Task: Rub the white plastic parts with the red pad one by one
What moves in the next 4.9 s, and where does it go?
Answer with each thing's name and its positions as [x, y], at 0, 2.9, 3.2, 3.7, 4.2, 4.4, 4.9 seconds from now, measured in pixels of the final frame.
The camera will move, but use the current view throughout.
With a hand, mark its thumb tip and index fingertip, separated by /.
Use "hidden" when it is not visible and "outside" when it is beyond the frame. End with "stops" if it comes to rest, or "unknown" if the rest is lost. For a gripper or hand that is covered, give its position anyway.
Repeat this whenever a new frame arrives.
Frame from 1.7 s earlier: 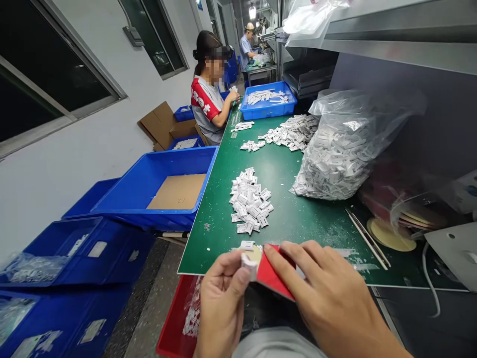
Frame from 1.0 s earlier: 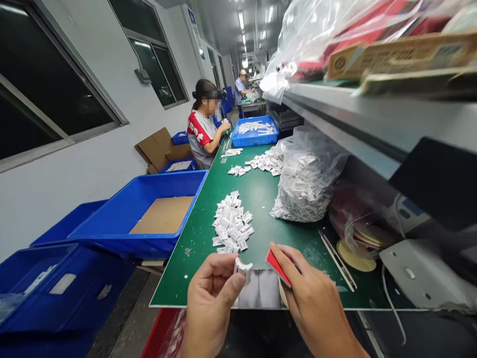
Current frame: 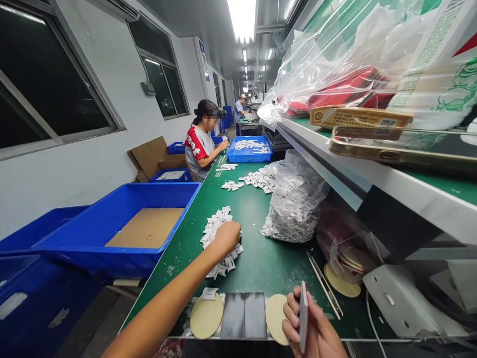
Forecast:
red sanding pad: [303, 317] [234, 309] [260, 275] [263, 280] [244, 298] [247, 275] [234, 311]
small white plastic part: hidden [221, 318] [218, 314] [226, 332] [223, 328] [221, 336] [216, 331]
left hand: [244, 236]/[242, 228] [218, 307]/[223, 309] [217, 309]/[219, 305] [223, 331]/[218, 324] [218, 333]/[211, 326] [218, 334]/[212, 325] [211, 322]/[209, 318]
right hand: [309, 291]/[295, 292] outside [248, 317]/[243, 289] [244, 292]/[246, 269] [227, 303]/[224, 274] [234, 285]/[229, 267] [228, 298]/[217, 284]

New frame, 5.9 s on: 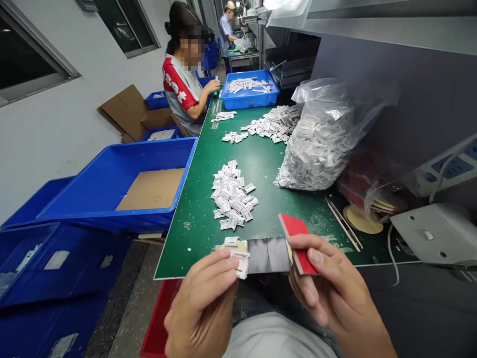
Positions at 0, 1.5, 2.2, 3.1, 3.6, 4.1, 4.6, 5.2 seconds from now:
red sanding pad: [298, 244] [282, 220] [267, 231] hidden hidden [289, 280] [299, 248] [315, 355]
small white plastic part: [240, 264] [240, 275] [242, 275] [262, 285] [258, 274] [257, 283] [262, 287] [312, 288]
left hand: [236, 273]/[234, 276] [241, 283]/[228, 299] [246, 290]/[232, 305] [259, 296]/[253, 283] [254, 270]/[249, 262] [262, 286]/[250, 272] [257, 291]/[246, 286] unknown
right hand: [309, 247]/[291, 240] [269, 227]/[256, 211] [259, 234]/[247, 225] unknown

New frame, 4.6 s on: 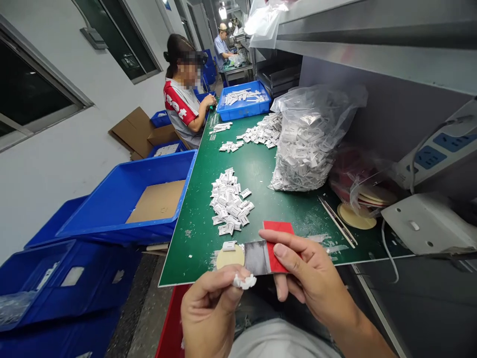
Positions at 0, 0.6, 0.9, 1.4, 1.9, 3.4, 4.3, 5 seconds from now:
red sanding pad: [280, 246] [280, 332] [351, 291] [360, 262] [342, 250] [267, 220] [273, 240] [265, 290]
small white plastic part: [244, 281] [288, 280] [312, 279] hidden hidden hidden hidden hidden
small white plastic part: hidden hidden hidden hidden hidden [227, 255] [228, 252] [249, 267]
right hand: [273, 239]/[256, 227] outside [337, 299]/[312, 266] [368, 271]/[327, 235] [370, 232]/[340, 217] [265, 214]/[260, 210] [271, 244]/[258, 225] [267, 261]/[250, 253]

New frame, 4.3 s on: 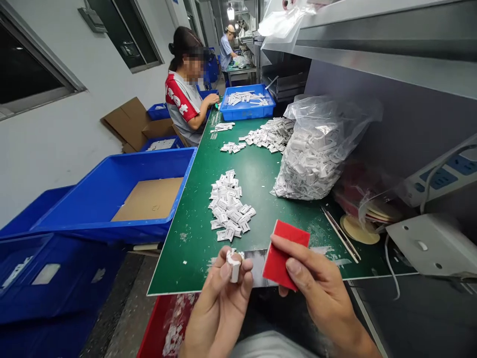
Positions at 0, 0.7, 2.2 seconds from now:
red sanding pad: [286, 256] [281, 316] [280, 272]
small white plastic part: [235, 265] [257, 283] [254, 302]
left hand: [236, 268]/[229, 253] [255, 271]/[257, 269] [257, 294]/[245, 292]
right hand: [284, 259]/[269, 237] [280, 279]/[262, 270] [267, 283]/[259, 264]

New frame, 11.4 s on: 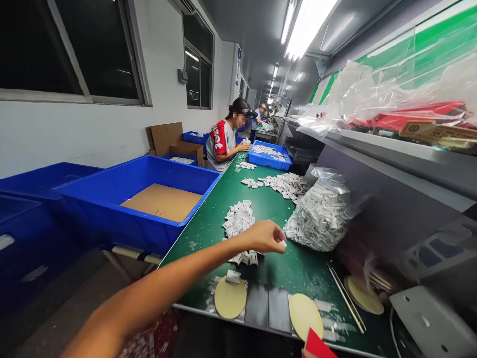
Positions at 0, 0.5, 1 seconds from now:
small white plastic part: [282, 244] [235, 314] hidden
left hand: [290, 246]/[285, 243] [237, 313]/[231, 307] [260, 331]/[243, 316]

